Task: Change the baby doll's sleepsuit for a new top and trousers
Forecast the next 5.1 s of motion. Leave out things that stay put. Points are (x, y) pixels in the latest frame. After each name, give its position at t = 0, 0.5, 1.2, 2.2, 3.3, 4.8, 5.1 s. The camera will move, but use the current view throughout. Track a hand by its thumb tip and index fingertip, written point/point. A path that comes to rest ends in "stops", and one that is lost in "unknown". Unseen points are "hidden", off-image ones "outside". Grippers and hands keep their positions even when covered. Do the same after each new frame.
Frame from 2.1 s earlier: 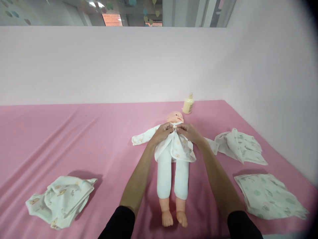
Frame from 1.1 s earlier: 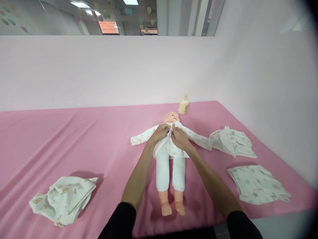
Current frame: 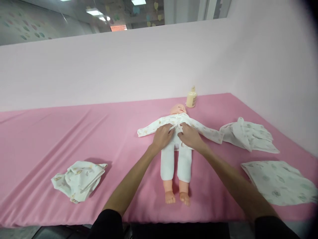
left hand: (173, 128)/(173, 131) (174, 128)/(176, 125) (177, 129)/(178, 127) (176, 130)/(177, 131) (177, 130)/(178, 131) (175, 126)/(175, 129) (174, 128)/(175, 130)
right hand: (182, 133)/(180, 130) (183, 129)/(181, 129) (182, 129)/(180, 129) (181, 132)/(179, 135) (177, 128)/(176, 128) (182, 132)/(171, 129) (183, 133)/(171, 128)

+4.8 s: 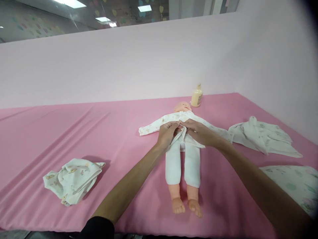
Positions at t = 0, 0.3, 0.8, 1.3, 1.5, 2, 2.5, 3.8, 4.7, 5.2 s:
right hand: (189, 130)/(177, 127) (190, 131)/(176, 125) (188, 130)/(176, 126) (189, 133)/(178, 125) (189, 133)/(178, 123) (189, 133)/(179, 123) (188, 136)/(177, 122) (188, 136)/(179, 123) stops

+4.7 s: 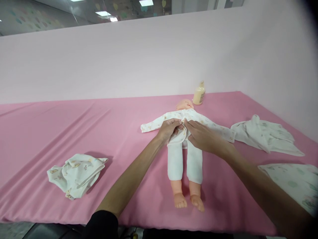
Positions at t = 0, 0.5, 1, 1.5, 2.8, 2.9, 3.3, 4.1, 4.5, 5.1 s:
white printed baby top: (184, 123) (183, 123) (182, 123) (185, 124) (190, 130) (190, 129) (186, 130) stops
white bear-print baby trousers: (77, 175) (77, 175) (77, 175) (77, 175) (77, 175) (77, 175) (77, 175) (77, 175) (76, 175) (91, 150)
left hand: (182, 122)/(182, 124) (181, 121)/(181, 127) (180, 122)/(180, 126) (188, 130)/(184, 126) (185, 141)/(184, 139) (184, 129)/(183, 128) (177, 118)/(181, 114) (175, 120)/(177, 120) (104, 167)/(102, 154) (89, 151)/(84, 145)
right hand: (191, 134)/(183, 122) (192, 135)/(182, 122) (192, 133)/(183, 122) (192, 135)/(191, 127) (201, 140)/(197, 134) (197, 130)/(193, 125) (184, 118)/(181, 117) (180, 124)/(179, 116) (179, 123)/(173, 118) (169, 136)/(163, 122)

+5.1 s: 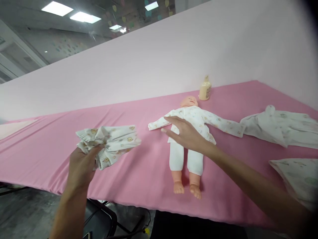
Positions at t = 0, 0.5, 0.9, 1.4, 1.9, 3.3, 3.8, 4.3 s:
white bear-print baby trousers: (107, 144) (157, 119) (162, 113) (162, 121) (146, 112) (116, 134) (109, 135) (156, 165)
left hand: (105, 144)/(102, 140) (147, 116)/(155, 113) (160, 102)/(154, 91) (149, 110)/(147, 101) (177, 138)/(183, 112) (124, 120)/(126, 117) (101, 124)/(97, 114) (148, 113)/(147, 110)
right hand: (165, 130)/(162, 119) (172, 120)/(173, 121) (181, 116)/(182, 95) (205, 92)/(208, 101) (185, 106)/(178, 113) (194, 126)/(206, 121) unknown

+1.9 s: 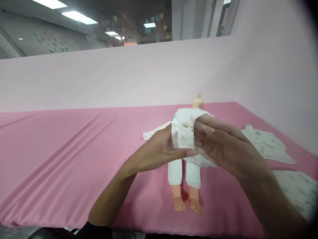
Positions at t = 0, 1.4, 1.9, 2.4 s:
white bear-print baby trousers: (188, 133) (160, 153) hidden (210, 186)
left hand: (192, 153)/(194, 129) (146, 134)/(140, 129) (132, 138)/(122, 127) (164, 127)/(162, 124)
right hand: (204, 125)/(194, 130) (207, 143)/(216, 138) unknown

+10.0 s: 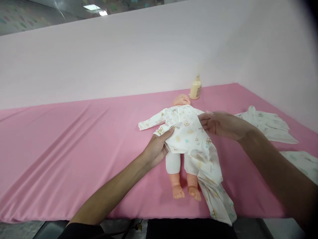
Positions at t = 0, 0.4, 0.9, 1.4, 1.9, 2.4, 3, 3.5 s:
white bear-print baby trousers: (196, 149) (200, 154) (197, 166) (180, 209) (181, 211) (170, 214) (180, 220) (178, 221)
baby doll: (180, 158) (180, 158) (180, 158) (180, 158) (180, 158) (180, 145) stops
left hand: (175, 127)/(180, 123) (183, 133)/(191, 129) (182, 140)/(187, 137) (142, 221)/(142, 230) (144, 199)/(142, 200) (134, 203)/(130, 202) (155, 198)/(162, 186) (141, 202)/(152, 178)
right hand: (201, 116)/(201, 127) (190, 125)/(199, 133) (180, 152)/(181, 156) (187, 152)/(178, 145) (179, 179)/(165, 175) (177, 169)/(164, 171) (168, 158)/(158, 158) (166, 158)/(160, 159)

